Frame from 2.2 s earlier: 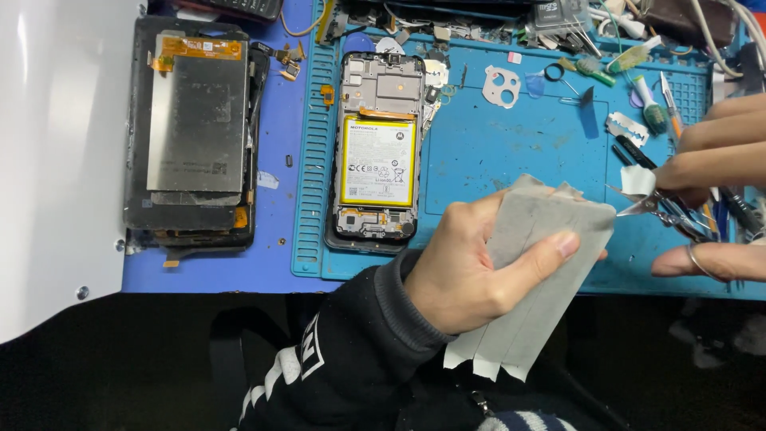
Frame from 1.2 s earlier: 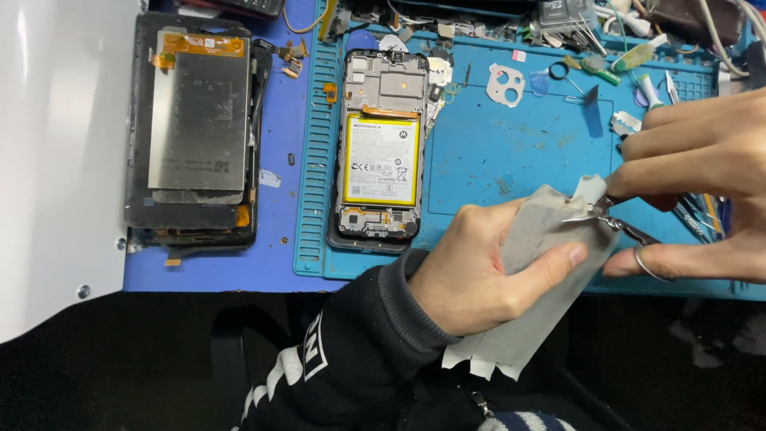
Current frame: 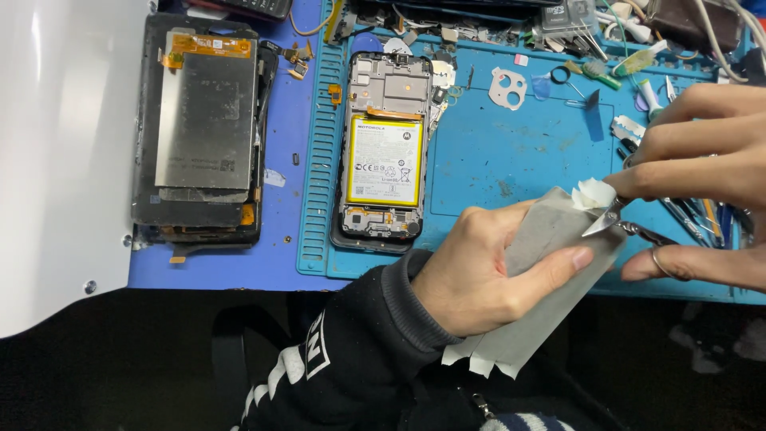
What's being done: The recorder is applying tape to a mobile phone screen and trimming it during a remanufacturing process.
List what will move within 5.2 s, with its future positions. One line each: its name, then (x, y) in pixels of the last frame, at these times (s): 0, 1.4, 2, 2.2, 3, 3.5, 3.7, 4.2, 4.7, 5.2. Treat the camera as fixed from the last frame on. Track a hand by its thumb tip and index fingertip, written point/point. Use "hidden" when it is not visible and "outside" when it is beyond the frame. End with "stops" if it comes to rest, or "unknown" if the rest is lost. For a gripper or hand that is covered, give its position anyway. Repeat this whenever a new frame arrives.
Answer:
small metal scissors: (633, 223) (620, 230) (618, 222) (621, 219) (662, 212) (628, 222) (631, 222) (605, 224) (638, 216) (613, 222)
right hand: (638, 276)/(609, 191) (621, 279)/(595, 214) (619, 273)/(605, 219) (625, 267)/(607, 216) (680, 273)/(646, 196) (634, 274)/(606, 210) (633, 278)/(610, 203) (612, 276)/(594, 206) (639, 269)/(624, 198) (616, 271)/(596, 201)

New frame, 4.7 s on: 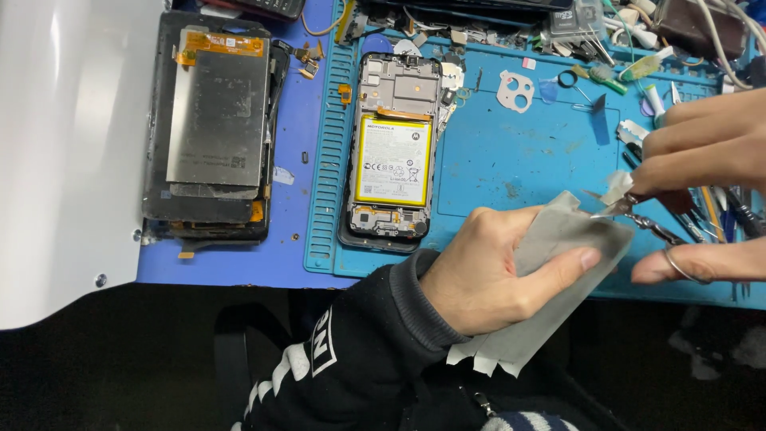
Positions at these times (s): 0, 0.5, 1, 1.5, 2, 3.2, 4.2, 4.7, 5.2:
tape-covered phone screen: (540, 285) (541, 286) (539, 287) (537, 289) (537, 289) (536, 293) (536, 304) (585, 294) (607, 314)
small metal scissors: (646, 218) (621, 224) (619, 225) (614, 218) (614, 213) (619, 216) (630, 217) (696, 213) (694, 260)
left hand: (590, 260)/(598, 238) (589, 266)/(592, 241) (590, 269)/(592, 241) (589, 264)/(595, 242) (587, 261)/(591, 245) (592, 265)/(595, 248) (591, 279)/(600, 242) (584, 277)/(606, 227) (601, 301)/(620, 259)
right hand: (647, 272)/(631, 201) (624, 274)/(603, 203) (624, 279)/(601, 210) (621, 270)/(598, 206) (625, 263)/(594, 211) (626, 259)/(599, 201) (647, 264)/(607, 211) (702, 258)/(675, 212) (710, 301)/(684, 253)

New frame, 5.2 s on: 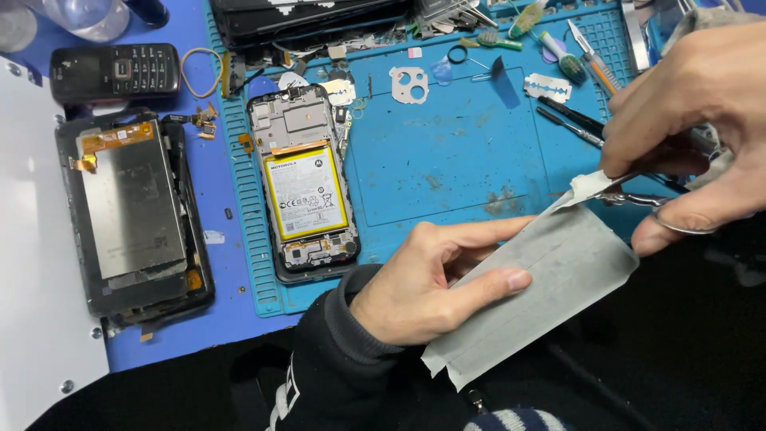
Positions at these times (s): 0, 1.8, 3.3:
tape-covered phone screen: (535, 292) (525, 234) (552, 251)
small metal scissors: (646, 195) (663, 167) (625, 157)
left hand: (524, 282)/(543, 229) (505, 245)/(455, 159) (537, 278)/(522, 267)
right hand: (670, 236)/(639, 189) (669, 209)/(634, 157) (623, 181)/(641, 119)

